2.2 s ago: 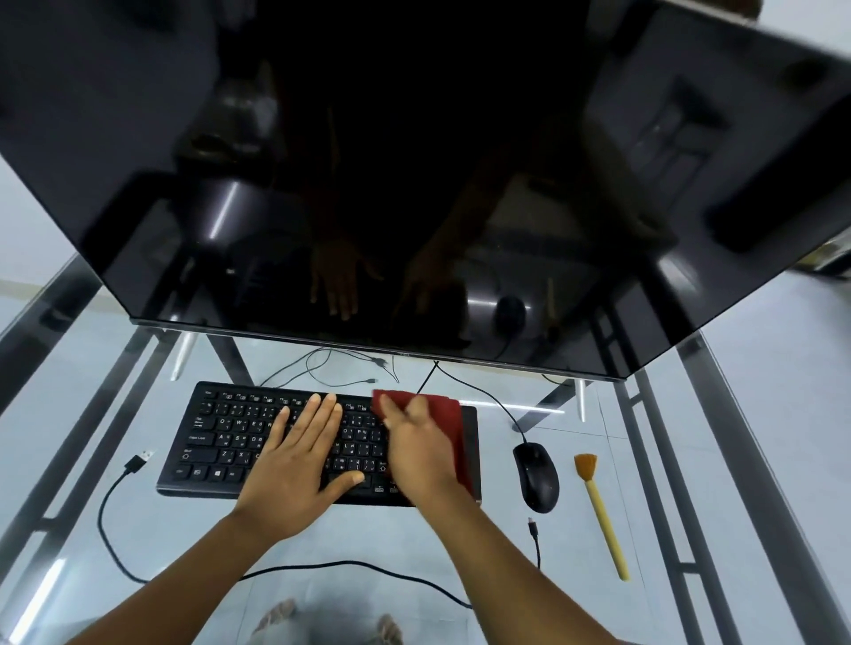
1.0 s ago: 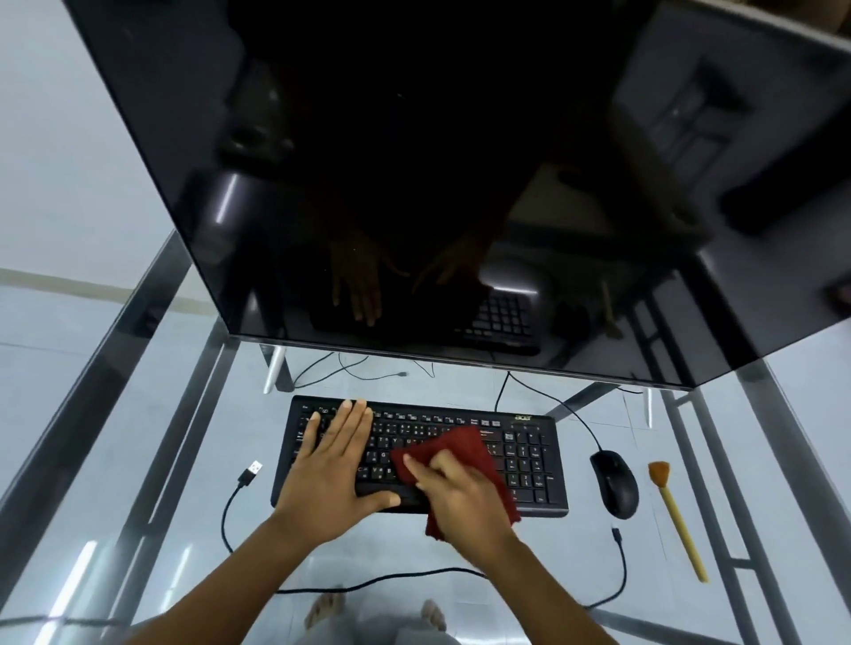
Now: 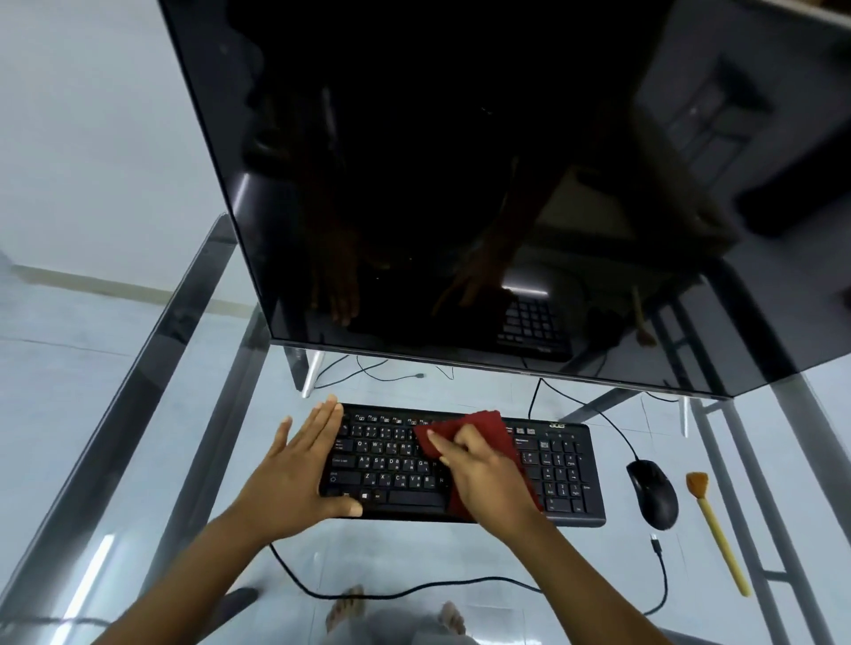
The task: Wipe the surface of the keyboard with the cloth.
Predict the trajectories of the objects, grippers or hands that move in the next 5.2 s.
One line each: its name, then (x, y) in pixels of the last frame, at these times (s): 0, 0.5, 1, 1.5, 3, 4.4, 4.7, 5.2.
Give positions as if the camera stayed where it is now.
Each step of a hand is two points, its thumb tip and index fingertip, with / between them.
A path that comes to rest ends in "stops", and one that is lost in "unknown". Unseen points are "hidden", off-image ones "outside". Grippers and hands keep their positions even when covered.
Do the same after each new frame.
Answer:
red cloth: (479, 450) (479, 435) (461, 440) (466, 476) (390, 460) (397, 450) (396, 449) (444, 454)
left hand: (365, 506)/(337, 400) (365, 507)/(333, 401) (364, 505)/(330, 401) (364, 505)/(330, 400) (360, 518)/(332, 405) (359, 519)/(331, 405) (359, 520)/(333, 406) (398, 465)/(386, 404)
right hand: (447, 464)/(434, 434) (447, 433)/(431, 411) (432, 441)/(418, 412) (445, 532)/(414, 485) (343, 506)/(325, 480) (349, 479)/(332, 449) (348, 480)/(325, 457) (414, 468)/(396, 433)

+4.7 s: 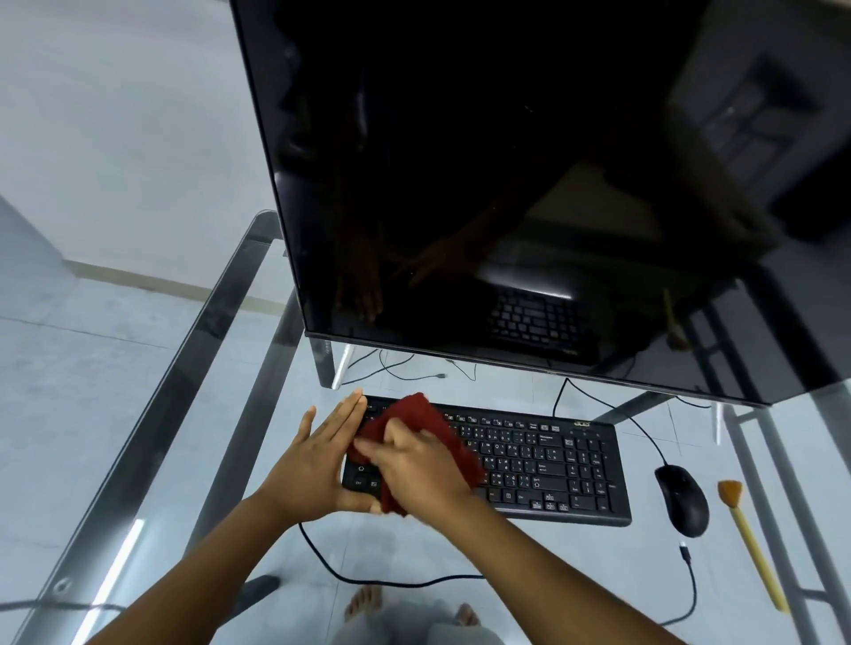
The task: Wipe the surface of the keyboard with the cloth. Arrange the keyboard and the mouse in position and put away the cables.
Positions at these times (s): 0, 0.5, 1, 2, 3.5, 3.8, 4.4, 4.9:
red cloth: (423, 442) (470, 449) (563, 461) (605, 498) (618, 467) (615, 484) outside (825, 546)
left hand: (386, 508)/(363, 397) (425, 456)/(414, 398) (462, 461)/(459, 418) (474, 465)/(472, 415) (537, 512)/(528, 454) (558, 514)/(533, 451) (768, 504)/(746, 446) (734, 504)/(709, 449)
right hand: (376, 469)/(354, 446) (440, 461)/(423, 426) (551, 440)/(548, 404) (588, 510)/(587, 455) (602, 464)/(598, 415) (601, 485)/(594, 443) (850, 505)/outside (772, 536)/(783, 498)

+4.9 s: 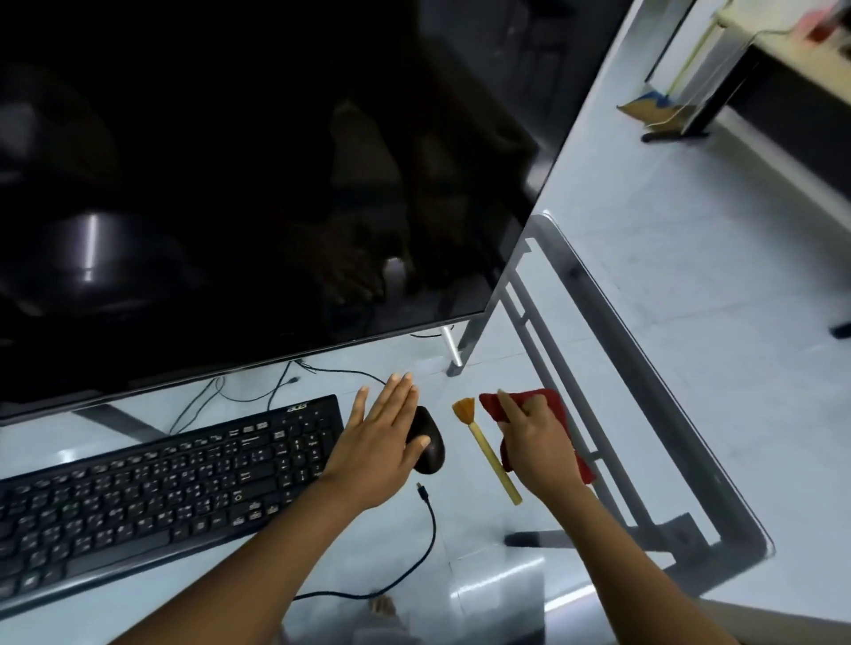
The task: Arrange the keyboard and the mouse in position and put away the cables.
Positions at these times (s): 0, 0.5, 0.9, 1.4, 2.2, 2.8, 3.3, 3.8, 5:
black keyboard: (160, 495) (160, 495) (174, 495) (174, 470) (172, 429) stops
red cloth: (543, 426) (502, 439) stops
black computer mouse: (425, 440) (425, 440) (425, 440) (425, 440) (425, 440) (425, 440) (404, 422) (417, 390) (420, 365)
left hand: (425, 434)/(413, 383) (203, 490)/(182, 435) (63, 559)/outside (46, 557)/outside (59, 494)/outside (52, 492)/outside (176, 475)/(150, 438) (248, 443)/(230, 408) (120, 481)/(97, 445)
right hand: (506, 435)/(508, 395) (274, 454)/(271, 408) (279, 473)/(315, 416) (301, 488)/(328, 415) (291, 433)/(317, 371) (309, 420)/(328, 376) (383, 423)/(394, 387) (412, 401)/(424, 373) (266, 459)/(265, 420)

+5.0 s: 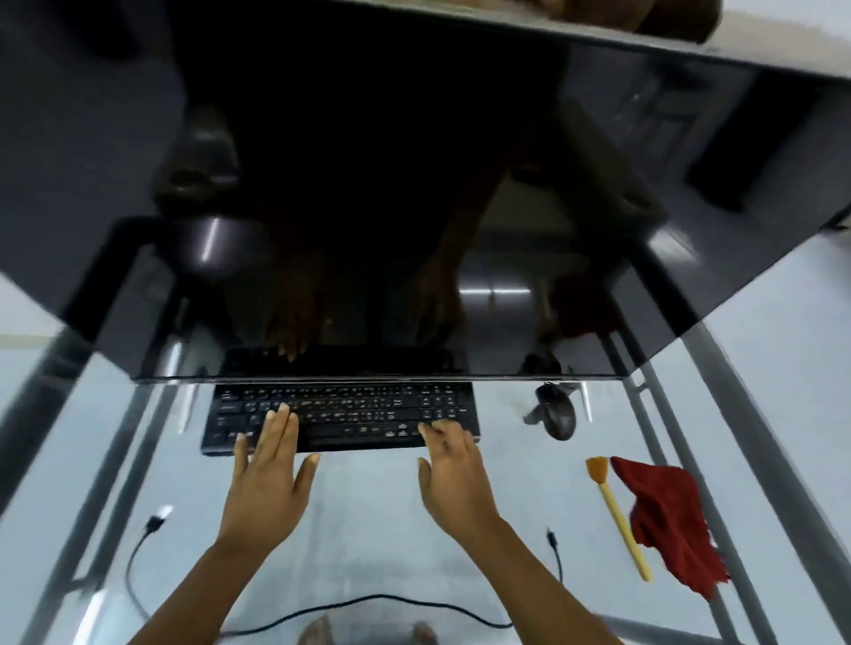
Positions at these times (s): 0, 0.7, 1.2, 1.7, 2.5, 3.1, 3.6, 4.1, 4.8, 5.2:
black USB cable: (359, 600) (306, 610) (326, 572) (588, 584) (758, 252) (584, 403) (463, 364) (544, 378) (540, 372) (538, 416)
left hand: (315, 453)/(291, 416) (144, 520)/(149, 512) (280, 375)/(288, 408) (498, 323)/(583, 339) (649, 275)/(743, 411) (524, 362)/(528, 464) (442, 255)/(459, 313) (488, 262)/(505, 378) (487, 342)/(512, 373) (505, 395)/(515, 407)
right hand: (420, 466)/(423, 431) (247, 495)/(238, 460) (273, 415)/(264, 433) (541, 365)/(505, 379) (597, 261)/(553, 305) (524, 287)/(514, 299) (450, 409)/(424, 395) (522, 303)/(490, 323) (561, 351)/(535, 321) (565, 405)/(553, 417)

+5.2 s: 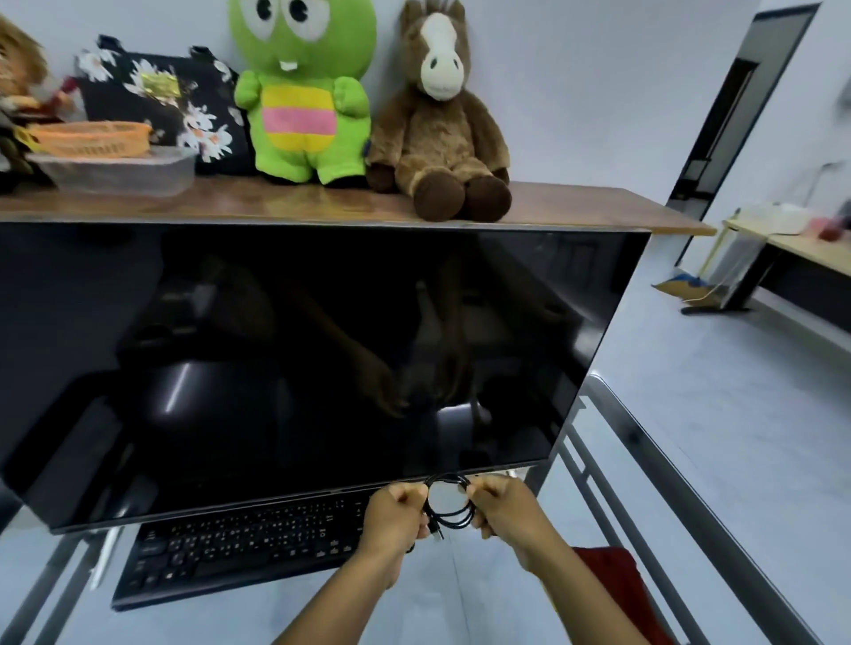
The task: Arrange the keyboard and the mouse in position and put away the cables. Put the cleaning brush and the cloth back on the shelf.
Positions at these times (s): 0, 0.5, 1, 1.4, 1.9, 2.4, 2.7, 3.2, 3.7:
red cloth: (617, 585) (617, 585) (617, 585) (617, 585) (614, 597) (662, 485) (779, 229) (640, 123) (608, 187)
yellow cleaning brush: (543, 583) (543, 583) (543, 583) (543, 583) (572, 605) (595, 487) (665, 250) (555, 174) (546, 211)
left hand: (419, 487)/(430, 499) (433, 531)/(426, 512) (440, 543)/(426, 496) (477, 548)/(467, 547) (549, 564)/(531, 576) (592, 453)/(578, 460) (654, 212)/(627, 228) (531, 150)/(526, 168) (525, 197)/(521, 209)
right hand: (472, 488)/(461, 502) (457, 512)/(458, 510) (458, 519)/(461, 505) (566, 516)/(568, 500) (602, 567)/(625, 569) (641, 468)/(632, 466) (740, 185)/(737, 178) (602, 83)/(606, 98) (576, 192)/(574, 176)

